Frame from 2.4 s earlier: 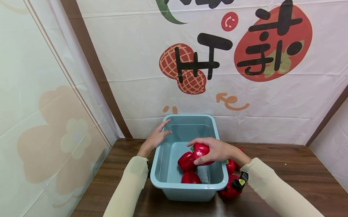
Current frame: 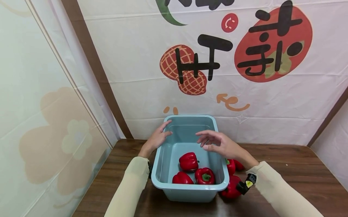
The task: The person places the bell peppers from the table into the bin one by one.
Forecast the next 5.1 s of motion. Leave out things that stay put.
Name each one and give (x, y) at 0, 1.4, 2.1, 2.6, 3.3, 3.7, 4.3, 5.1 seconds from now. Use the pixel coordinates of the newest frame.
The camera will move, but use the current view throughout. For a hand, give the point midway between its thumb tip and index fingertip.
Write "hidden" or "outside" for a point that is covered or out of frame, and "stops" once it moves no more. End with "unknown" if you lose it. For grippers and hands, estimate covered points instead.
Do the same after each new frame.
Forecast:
right hand: (193, 141) (227, 133) (232, 138) (231, 142) (229, 146) (227, 148) stops

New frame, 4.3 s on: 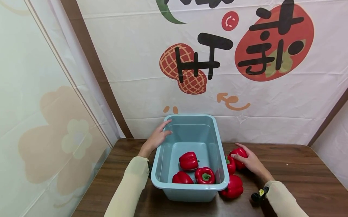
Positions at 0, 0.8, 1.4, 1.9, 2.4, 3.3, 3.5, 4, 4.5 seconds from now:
red bell pepper: (239, 158) (240, 158) (240, 158) (241, 158) (241, 158) (242, 154) (242, 153) (242, 149) (242, 145)
right hand: (227, 149) (227, 149) (228, 149) (229, 148) (229, 148) (230, 144) (230, 143) (231, 140) (231, 136)

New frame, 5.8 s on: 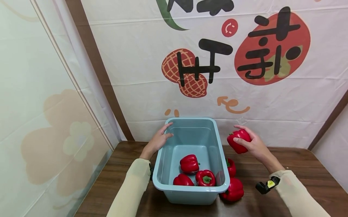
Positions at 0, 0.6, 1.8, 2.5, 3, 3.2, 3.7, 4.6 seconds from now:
red bell pepper: (239, 141) (237, 140) (226, 137) (217, 139) (213, 139) (211, 140) (208, 142) (204, 147)
right hand: (227, 133) (225, 131) (214, 130) (205, 134) (200, 135) (198, 135) (195, 137) (190, 144)

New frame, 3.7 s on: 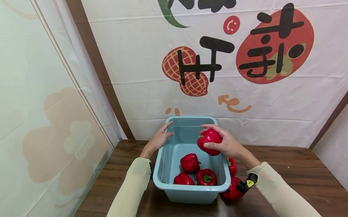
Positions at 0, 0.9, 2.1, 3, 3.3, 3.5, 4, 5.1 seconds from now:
red bell pepper: (210, 142) (206, 147) (205, 151) (199, 146) stops
right hand: (196, 136) (190, 143) (189, 148) (191, 143) (196, 140) (202, 138) (218, 137) (219, 156)

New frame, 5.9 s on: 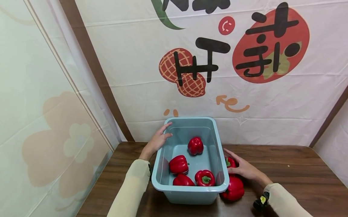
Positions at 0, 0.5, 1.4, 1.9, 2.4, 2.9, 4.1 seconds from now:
red bell pepper: (231, 165) (231, 165) (234, 163) (233, 164) (233, 163) (234, 161) (234, 154)
right hand: (218, 158) (218, 159) (222, 157) (221, 159) (221, 158) (223, 155) (223, 148)

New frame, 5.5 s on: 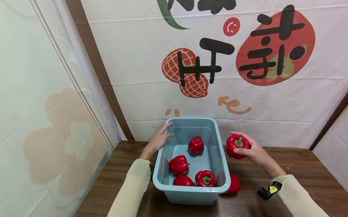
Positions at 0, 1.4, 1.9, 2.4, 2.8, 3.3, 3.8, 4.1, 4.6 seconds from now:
red bell pepper: (238, 146) (239, 139) (238, 138) (233, 137) (228, 138) (220, 139) (213, 143) (211, 144) (208, 148)
right hand: (225, 142) (227, 133) (226, 132) (221, 131) (216, 133) (207, 135) (200, 140) (198, 141) (194, 146)

